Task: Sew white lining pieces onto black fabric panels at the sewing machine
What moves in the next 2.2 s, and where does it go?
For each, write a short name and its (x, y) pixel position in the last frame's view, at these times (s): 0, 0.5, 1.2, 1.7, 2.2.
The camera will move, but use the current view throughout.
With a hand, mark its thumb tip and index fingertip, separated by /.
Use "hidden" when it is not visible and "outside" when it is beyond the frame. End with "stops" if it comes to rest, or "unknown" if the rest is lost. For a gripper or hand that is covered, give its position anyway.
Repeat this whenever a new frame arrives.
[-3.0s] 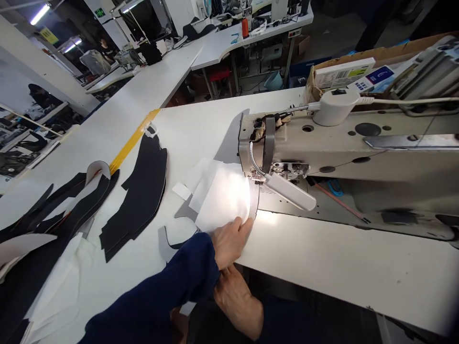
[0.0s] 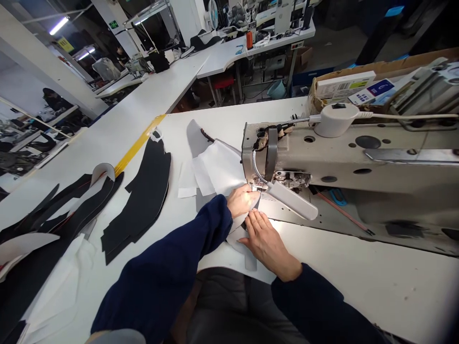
right hand: (239, 237)/(246, 216) (244, 236)/(246, 218) (244, 223)/(244, 211) (245, 218)/(245, 208) (269, 234)/(262, 222)

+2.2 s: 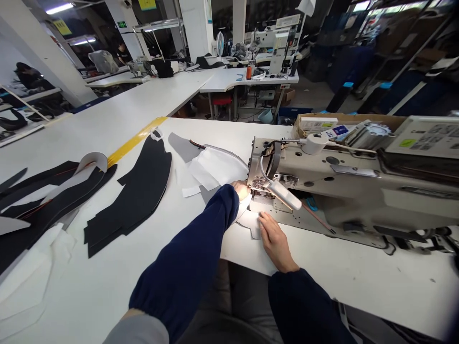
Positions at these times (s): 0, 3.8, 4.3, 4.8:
black panel with white lining and barcode label: hidden outside (48, 311) outside
right hand: (262, 228)/(257, 218) (112, 281)/(115, 265) unknown

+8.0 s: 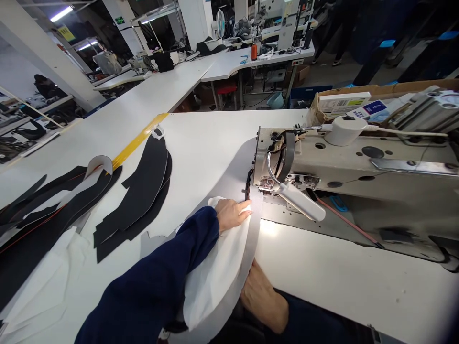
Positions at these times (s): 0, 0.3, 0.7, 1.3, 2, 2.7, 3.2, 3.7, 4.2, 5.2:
black panel with white lining and barcode label: (222, 244) (223, 247) (219, 223) (225, 208) (226, 194) (228, 194) (227, 185) (228, 181) (226, 177) (222, 178)
left hand: (251, 212)/(250, 202) (251, 227)/(250, 209) (242, 254)/(250, 234) (252, 228)/(257, 218) (253, 218)/(255, 214) (247, 226)/(252, 222) (255, 208)/(254, 209) (255, 203)/(256, 193) (256, 198)/(253, 190) (249, 204)/(258, 206)
right hand: (235, 275)/(229, 276) (224, 287)/(217, 286) (218, 303)/(215, 290) (229, 294)/(219, 282) (215, 284)/(208, 269) (205, 280)/(213, 256) (219, 262)/(226, 243) (229, 247)/(237, 227) (236, 241)/(240, 222) (255, 225)/(254, 213)

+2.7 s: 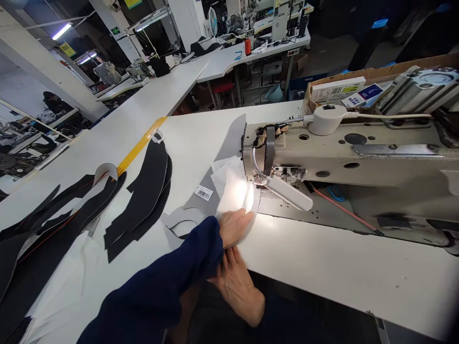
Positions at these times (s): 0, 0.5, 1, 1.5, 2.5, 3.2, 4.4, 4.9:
black panel with white lining and barcode label: (226, 191) (224, 182) (224, 178) (222, 175) (219, 176) (219, 179) (218, 172) (222, 168)
left hand: (245, 221)/(251, 217) (252, 203)/(252, 204) (252, 198)/(253, 189) (253, 193)/(251, 186) (247, 200)/(256, 201) (251, 198)/(249, 200) (251, 191)/(252, 189) (252, 186)/(252, 184)
right hand: (207, 275)/(214, 252) (220, 257)/(226, 239) (229, 243)/(236, 223) (235, 236)/(239, 217) (253, 219)/(252, 208) (243, 240)/(242, 221) (243, 223)/(243, 211) (244, 217)/(244, 204)

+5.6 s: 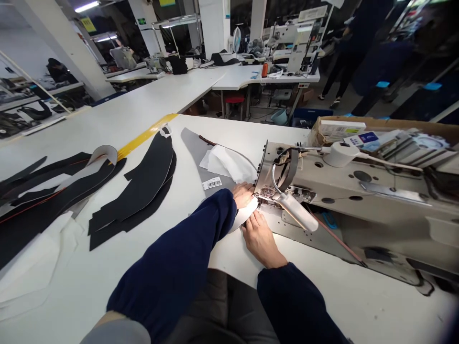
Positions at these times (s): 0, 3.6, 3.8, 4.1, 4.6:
curved black fabric piece: (143, 186) (143, 186) (143, 186) (139, 168) (145, 174)
left hand: (254, 196)/(253, 193) outside outside/(2, 290) outside unknown

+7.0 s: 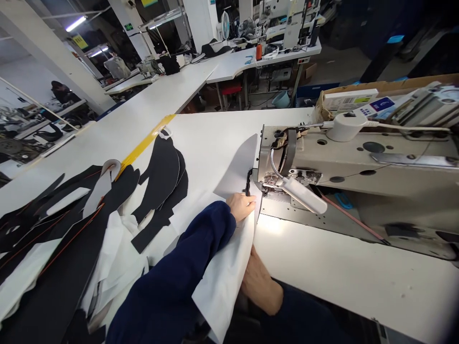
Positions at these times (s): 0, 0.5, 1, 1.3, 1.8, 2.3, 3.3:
black panel with large white lining: (229, 244) (235, 243) (238, 241) (230, 241) (231, 243) (229, 243) (228, 227)
left hand: (254, 203)/(256, 199) (259, 201)/(260, 198) (259, 206)/(258, 201) (254, 234)/(256, 210) (249, 227)/(255, 214) (256, 233)/(259, 221) (247, 222)/(255, 218)

